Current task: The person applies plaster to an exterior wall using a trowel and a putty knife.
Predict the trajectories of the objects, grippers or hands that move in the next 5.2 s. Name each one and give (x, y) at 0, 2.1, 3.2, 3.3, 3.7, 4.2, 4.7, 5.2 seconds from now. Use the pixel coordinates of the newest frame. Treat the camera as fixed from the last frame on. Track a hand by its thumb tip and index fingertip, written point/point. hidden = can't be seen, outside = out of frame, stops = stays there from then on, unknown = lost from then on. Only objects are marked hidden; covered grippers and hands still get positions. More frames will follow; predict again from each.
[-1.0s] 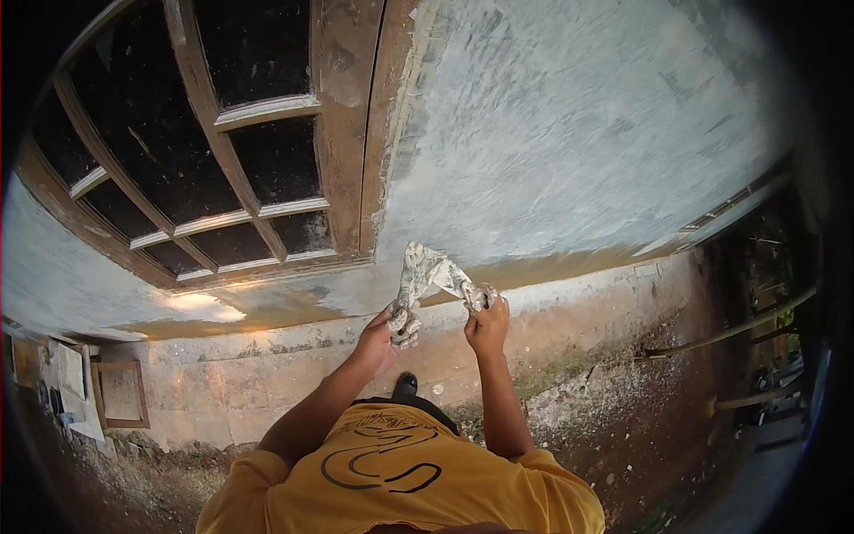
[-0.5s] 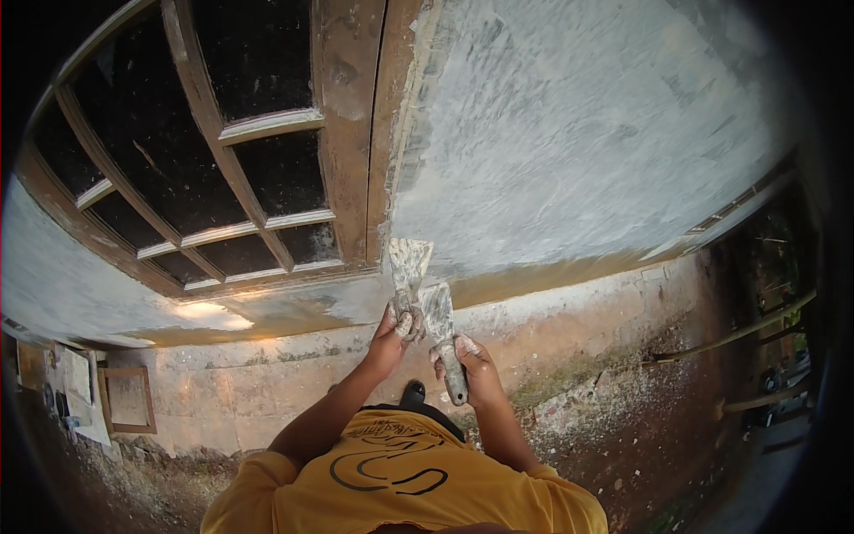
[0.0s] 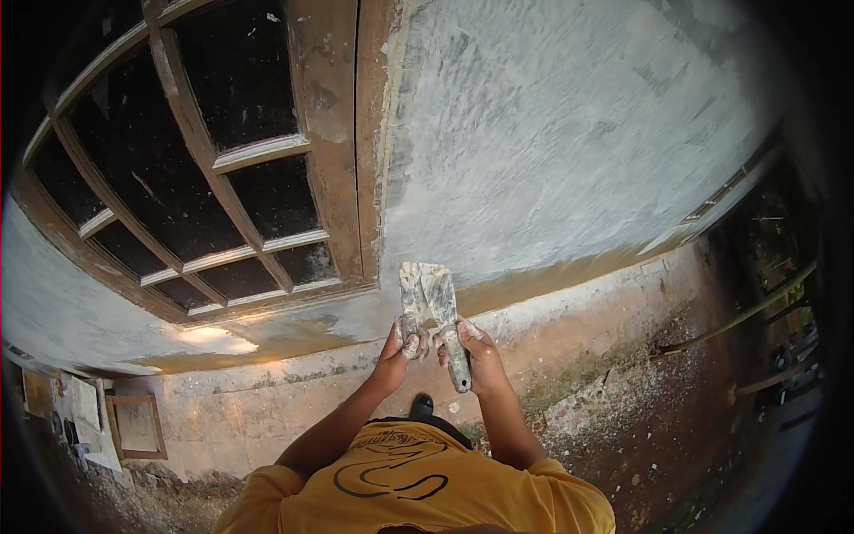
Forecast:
wide triangular plaster scraper: (412, 308) (391, 292) (389, 301) (388, 301) (385, 301) (385, 303) stops
narrow putty knife with gray-green handle: (450, 330) hidden hidden hidden hidden hidden hidden outside
left hand: (414, 337)/(418, 319) (390, 318)/(398, 309) (388, 323)/(396, 315) unknown
right hand: (461, 324)/(443, 326) outside unknown

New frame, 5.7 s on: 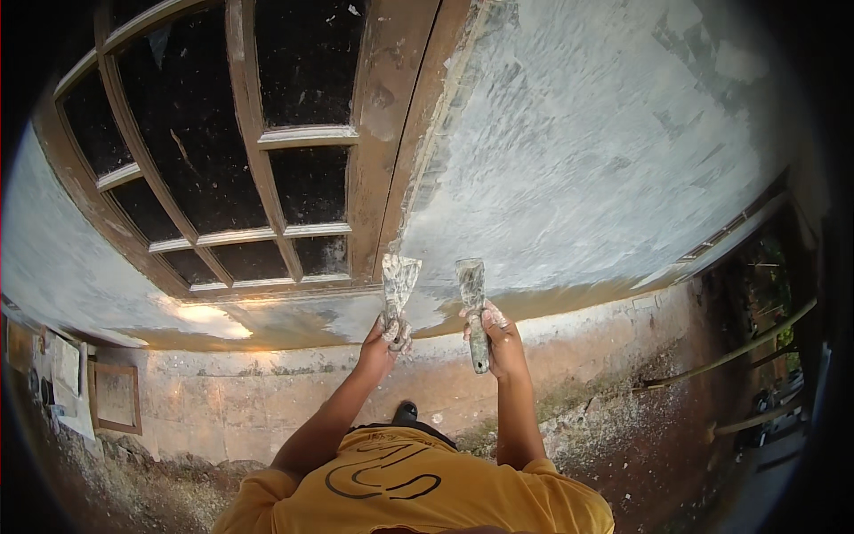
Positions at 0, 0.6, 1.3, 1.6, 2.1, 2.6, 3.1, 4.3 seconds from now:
wide triangular plaster scraper: (396, 299) (436, 315) (442, 314) (432, 307) (428, 290) (427, 308) (416, 315) (410, 307)
narrow putty knife with gray-green handle: (475, 312) (457, 350) (486, 309) (505, 307) (450, 357) (527, 253) outside hidden
left hand: (394, 323)/(402, 312) (433, 340)/(439, 324) (434, 335)/(446, 327) (423, 330)/(436, 323) (425, 327)/(428, 306) (423, 339)/(429, 322) (411, 340)/(418, 328) (405, 328)/(411, 318)
right hand: (487, 310)/(472, 301) (469, 345)/(455, 345) (491, 325)/(484, 310) (505, 321)/(499, 306) (464, 351)/(447, 346) (538, 256)/(521, 239) outside outside

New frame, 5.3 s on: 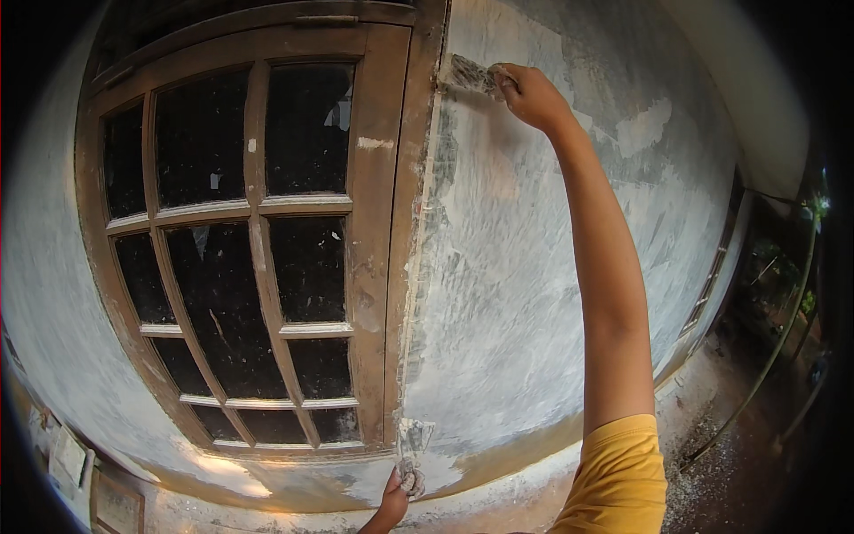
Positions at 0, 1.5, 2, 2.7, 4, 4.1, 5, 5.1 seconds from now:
wide triangular plaster scraper: (412, 455) (410, 461) (411, 455) (413, 455) (432, 448) (438, 445) (440, 454) (442, 453)
narrow putty knife with gray-green handle: (495, 81) (496, 76) (489, 79) (493, 87) (472, 477) (466, 476) (475, 445) (476, 441)
left hand: (412, 475)/(416, 466) (411, 478)/(415, 469) (412, 474)/(414, 465) (412, 473)/(415, 465) (424, 471)/(428, 458) (433, 477)/(430, 457) (433, 471)/(441, 466) (432, 472)/(441, 466)
right hand: (505, 77)/(497, 77) (500, 71)/(500, 75) (495, 71)/(498, 78) (497, 79)/(499, 82) (467, 490)/(468, 489) (463, 489)/(462, 485) (475, 456)/(474, 450) (476, 454)/(476, 447)

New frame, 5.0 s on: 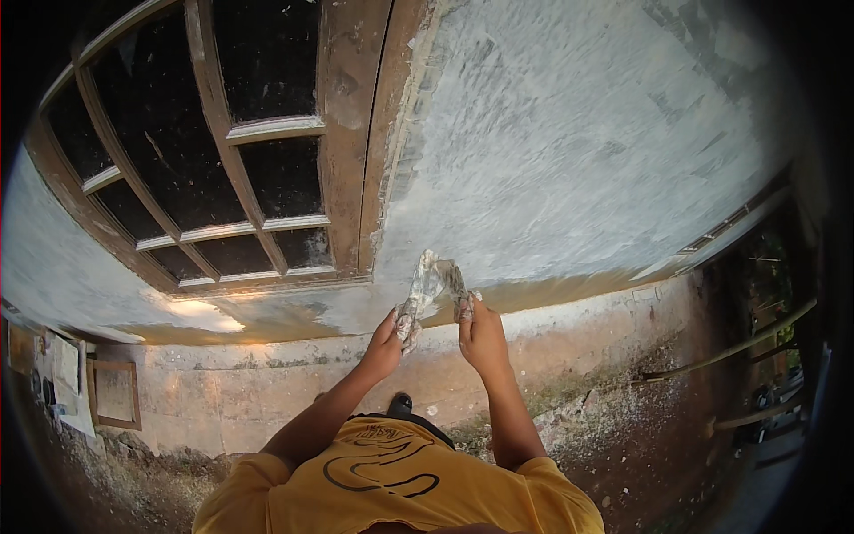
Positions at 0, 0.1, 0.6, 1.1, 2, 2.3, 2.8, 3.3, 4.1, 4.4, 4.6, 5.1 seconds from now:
wide triangular plaster scraper: (419, 296) (422, 296) (421, 299) (411, 290) (413, 285) (418, 304) (407, 282) (398, 283) (411, 299) stops
narrow putty knife with gray-green handle: (462, 295) (464, 289) (467, 291) (478, 299) (439, 323) (457, 304) (444, 312) (433, 331) (438, 328) (447, 317) (446, 312) (456, 337)
left hand: (407, 318)/(417, 311) (407, 318)/(417, 311) (408, 321)/(419, 316) (401, 316)/(412, 305) (407, 322)/(409, 298) (406, 330)/(412, 303) (403, 323)/(395, 297) (404, 326)/(389, 294) (405, 335)/(403, 312) (405, 340)/(404, 315) (407, 343)/(407, 315) (412, 342)/(410, 313)
right hand: (460, 310)/(460, 300) (462, 307)/(462, 296) (465, 307)/(467, 295) (482, 307)/(474, 318) (435, 344)/(435, 332) (449, 323)/(451, 308) (442, 336)/(444, 318) (426, 351)/(432, 333) (434, 344)/(437, 332) (442, 335)/(445, 322) (447, 331)/(446, 315) (468, 331)/(451, 334)

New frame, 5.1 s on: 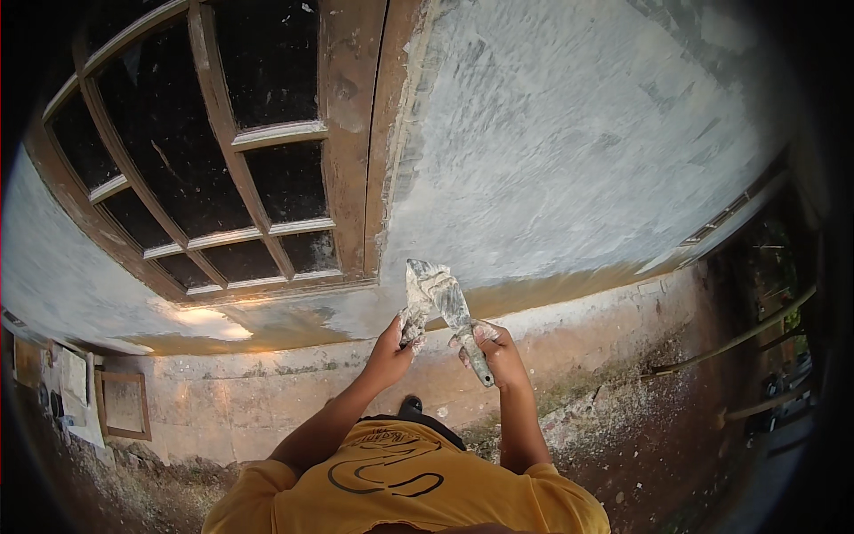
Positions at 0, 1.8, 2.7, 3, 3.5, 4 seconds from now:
wide triangular plaster scraper: (418, 304) (412, 290) (394, 276) (390, 269) (393, 272) (391, 278)
narrow putty knife with gray-green handle: (463, 332) (452, 277) hidden hidden hidden hidden
left hand: (420, 340)/(417, 312) (423, 329)/(416, 297) (412, 314)/(402, 288) (407, 307)/(397, 284) (407, 309)/(398, 284) (406, 315)/(397, 290)
right hand: (474, 326)/(458, 330) (451, 298)/(455, 277) unknown

